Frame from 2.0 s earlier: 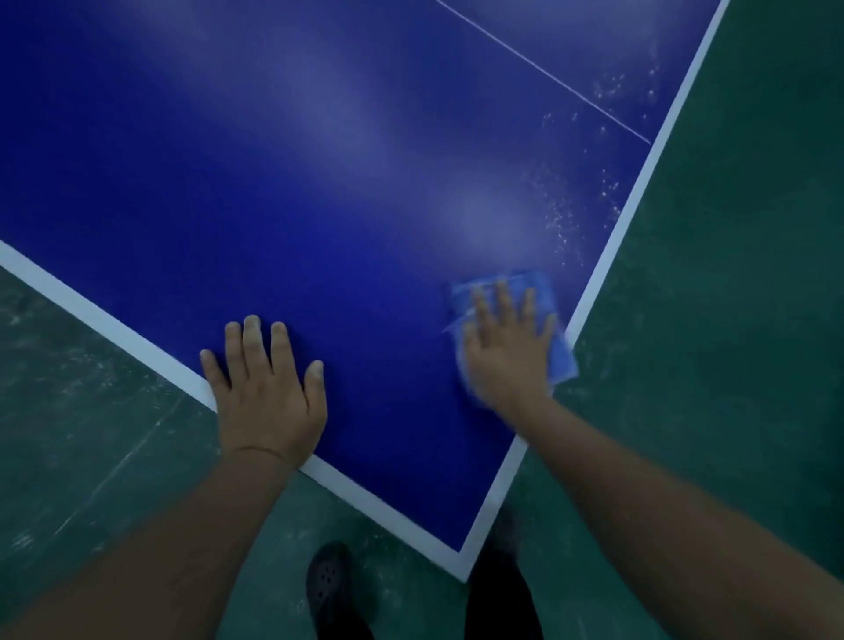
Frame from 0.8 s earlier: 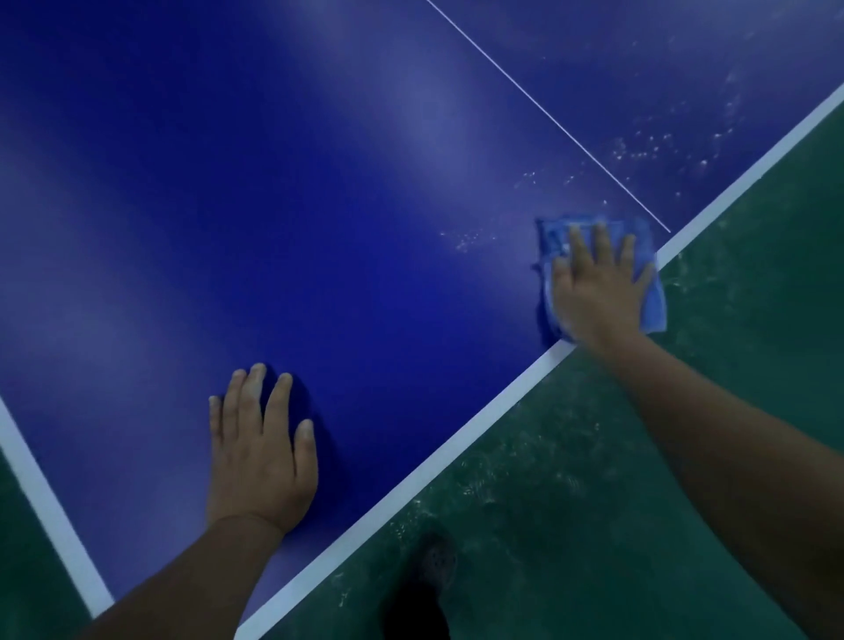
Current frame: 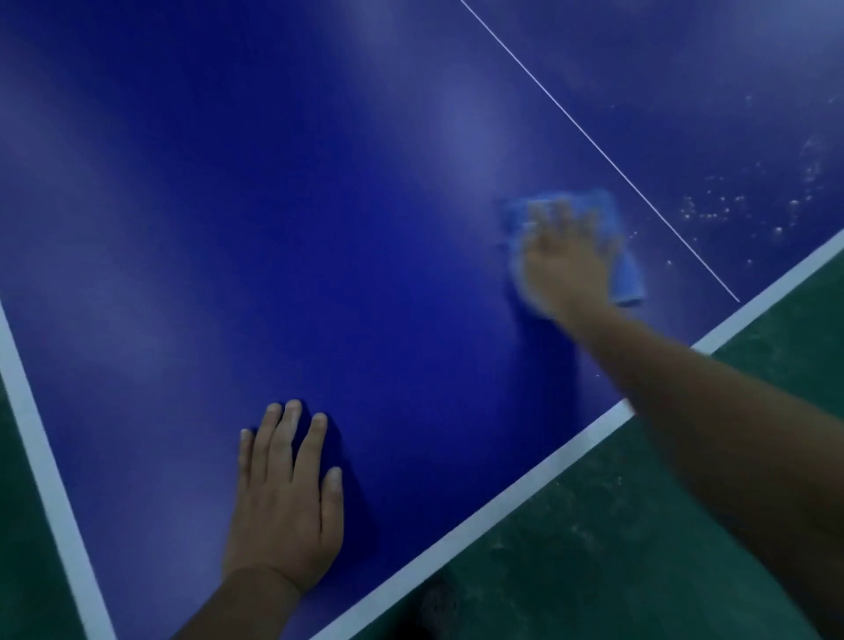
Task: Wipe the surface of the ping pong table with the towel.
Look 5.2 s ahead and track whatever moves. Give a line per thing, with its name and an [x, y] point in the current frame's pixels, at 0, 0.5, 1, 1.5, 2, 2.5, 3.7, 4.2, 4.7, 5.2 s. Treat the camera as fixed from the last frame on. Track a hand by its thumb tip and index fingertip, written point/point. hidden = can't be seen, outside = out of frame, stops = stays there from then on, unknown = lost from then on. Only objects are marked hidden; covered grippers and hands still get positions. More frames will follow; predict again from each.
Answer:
blue folded towel: [571, 253] [608, 353] [552, 377] [467, 430] [553, 304] [410, 235] [660, 259] [602, 368] [580, 378] [627, 323]
left hand: [328, 465]/[314, 422] [331, 464]/[313, 420] [334, 468]/[313, 420] [335, 464]/[313, 420] [412, 365]/[360, 342] [415, 345]/[369, 336] [416, 348]/[367, 336] [421, 344]/[371, 330] [415, 345]/[369, 327] [434, 341]/[373, 331]
right hand: [534, 240]/[543, 210] [565, 341]/[567, 303] [510, 378]/[503, 337] [439, 474]/[407, 433] [522, 331]/[493, 305] [375, 261]/[347, 236] [624, 286]/[596, 254] [573, 400]/[545, 363] [562, 419]/[527, 384] [595, 342]/[569, 307]

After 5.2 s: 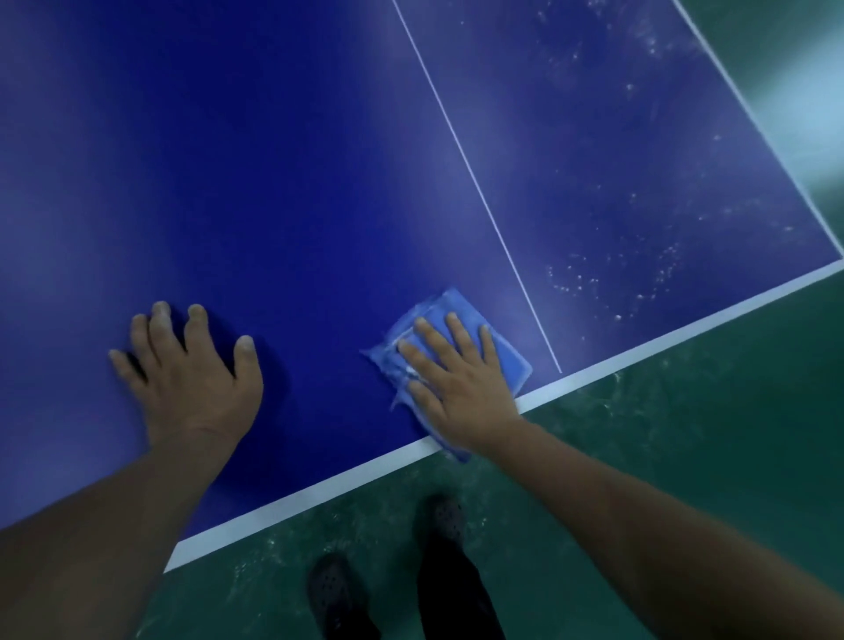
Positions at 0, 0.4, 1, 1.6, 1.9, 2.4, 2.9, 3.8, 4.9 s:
blue folded towel: [450, 368] [447, 319] [529, 320] [568, 335] [720, 265] [652, 248] [614, 236] [523, 212] [471, 164]
left hand: [242, 339]/[189, 315] [287, 353]/[230, 322] [458, 372]/[425, 340] [458, 371]/[425, 339] [459, 369]/[426, 338] [472, 346]/[434, 317] [462, 250]/[425, 231] [451, 251]/[416, 238] [453, 253]/[416, 240]
right hand: [414, 379]/[406, 340] [405, 327]/[396, 293] [499, 325]/[490, 290] [546, 355]/[524, 323] [697, 244]/[701, 230] [622, 237]/[624, 214] [580, 231]/[577, 210] [502, 221]/[486, 197] [442, 165]/[429, 144]

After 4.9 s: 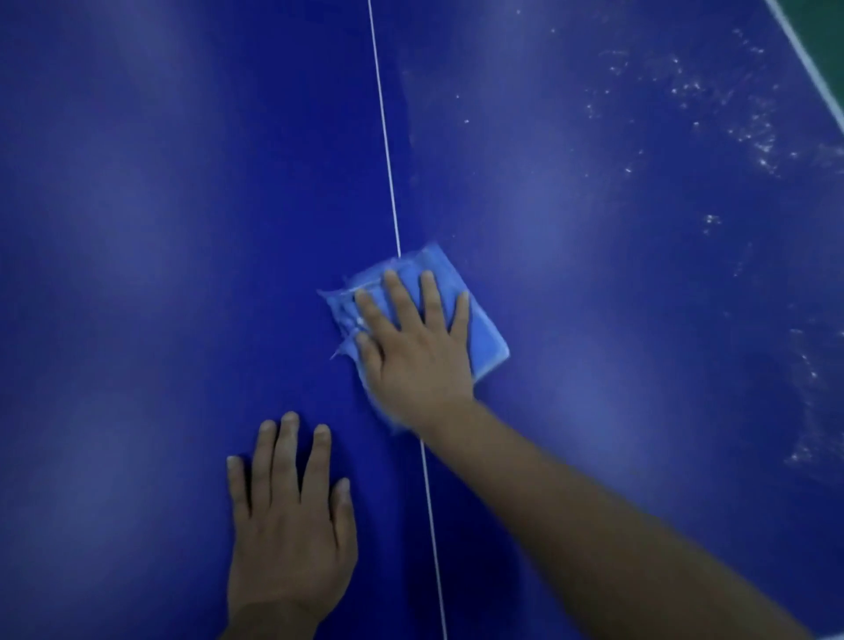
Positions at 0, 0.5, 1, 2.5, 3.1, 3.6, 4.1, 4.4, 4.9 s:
blue folded towel: [415, 331] [495, 304] [515, 305] [691, 233] [607, 259] [627, 276] [666, 293] [753, 236] [746, 385]
left hand: [338, 477]/[309, 432] [338, 483]/[311, 436] [339, 484]/[312, 435] [481, 498]/[422, 459] [526, 489]/[476, 448] stops
right hand: [364, 335]/[365, 295] [449, 306]/[450, 268] [471, 309]/[469, 270] [657, 217]/[667, 191] [573, 259]/[561, 224] [590, 281]/[573, 243] [626, 296]/[612, 259] [711, 230]/[711, 197] [712, 411]/[675, 373]

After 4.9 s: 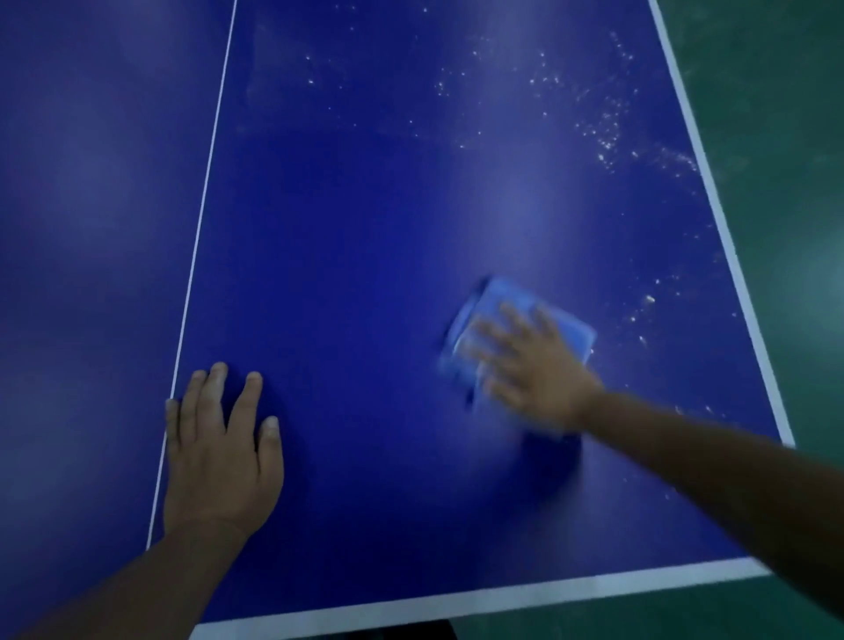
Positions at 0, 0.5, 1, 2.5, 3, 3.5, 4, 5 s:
blue folded towel: [518, 352] [507, 495] [533, 529] [741, 509] [765, 500] [775, 495] [827, 489] [705, 526]
left hand: [262, 419]/[242, 380] [263, 414]/[242, 372] [267, 421]/[244, 374] [555, 545]/[518, 490] [555, 548]/[508, 500] [554, 549]/[510, 503] stops
right hand: [486, 375]/[463, 337] [471, 519]/[451, 468] [485, 524]/[491, 467] [699, 491]/[699, 445] [727, 490]/[725, 442] [725, 479]/[733, 434] [818, 458]/[796, 455] [675, 552]/[658, 498]

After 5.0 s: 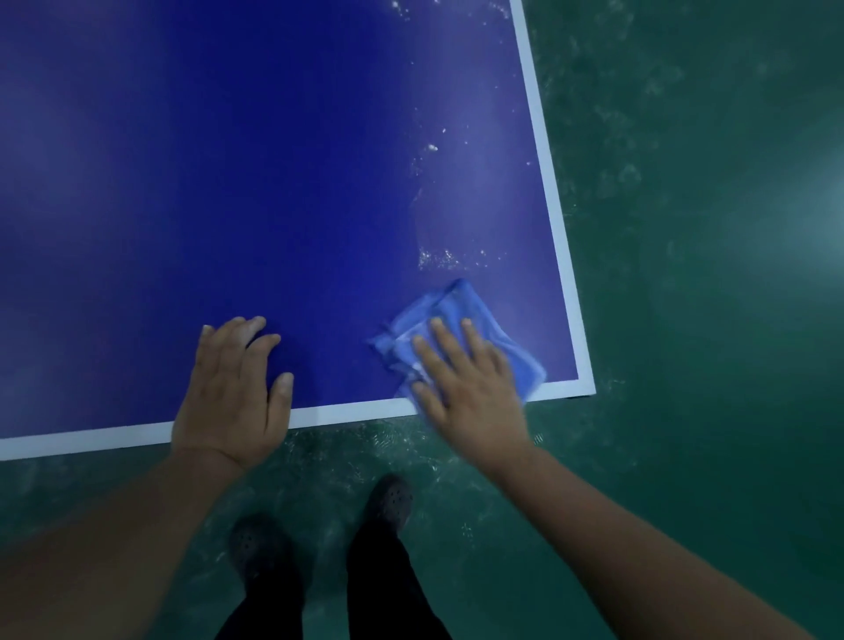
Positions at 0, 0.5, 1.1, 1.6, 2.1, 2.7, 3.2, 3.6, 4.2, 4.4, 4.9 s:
blue folded towel: [456, 356] [494, 355] [449, 332] [352, 314] [396, 335] [152, 359] [74, 315] outside outside outside [321, 366]
left hand: [285, 375]/[266, 343] [221, 368]/[216, 337] [109, 378]/[93, 343] [103, 379]/[84, 337] [99, 378]/[79, 332] [49, 435]/[2, 423] [42, 437]/outside [85, 451]/[29, 462] [75, 481]/[34, 480] [86, 502]/[25, 512] [210, 450]/[164, 438]
right hand: [418, 378]/[420, 337] [450, 347]/[469, 307] [405, 309]/[440, 277] [301, 299]/[328, 259] [345, 309]/[385, 275] [120, 409]/[95, 373] [84, 360]/[37, 357] outside outside [12, 456]/outside [311, 421]/[273, 400]

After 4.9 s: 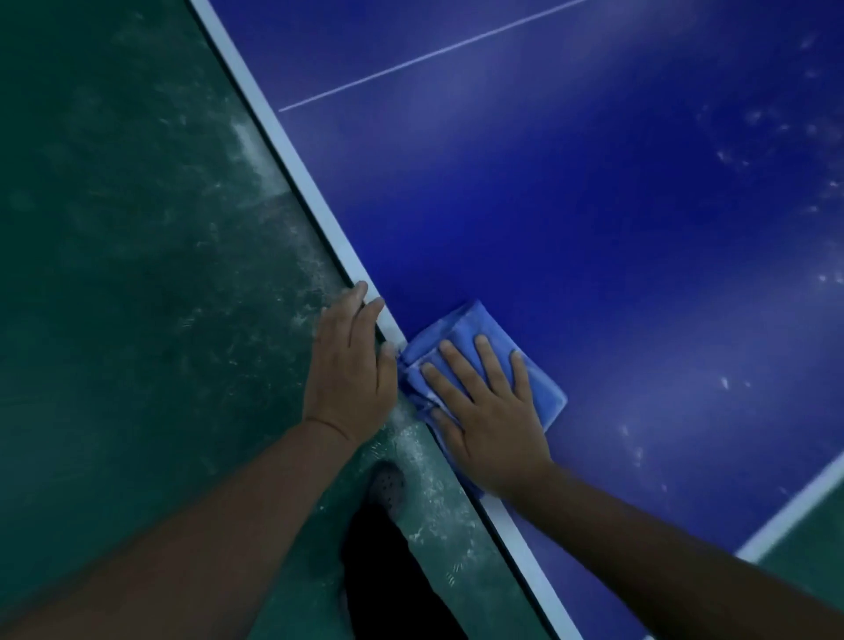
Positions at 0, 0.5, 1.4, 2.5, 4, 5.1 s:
blue folded towel: [481, 392] [627, 615] [584, 507] [622, 600] [817, 450] [740, 325]
left hand: [381, 342]/[373, 303] [546, 440]/[510, 376] [532, 434]/[502, 374] [532, 432]/[509, 379] [627, 500]/[574, 447] [619, 499]/[571, 450]
right hand: [433, 408]/[431, 365] [582, 610]/[578, 554] [536, 489]/[552, 442] [575, 607]/[575, 546] [782, 449]/[774, 400] [707, 321]/[706, 285]

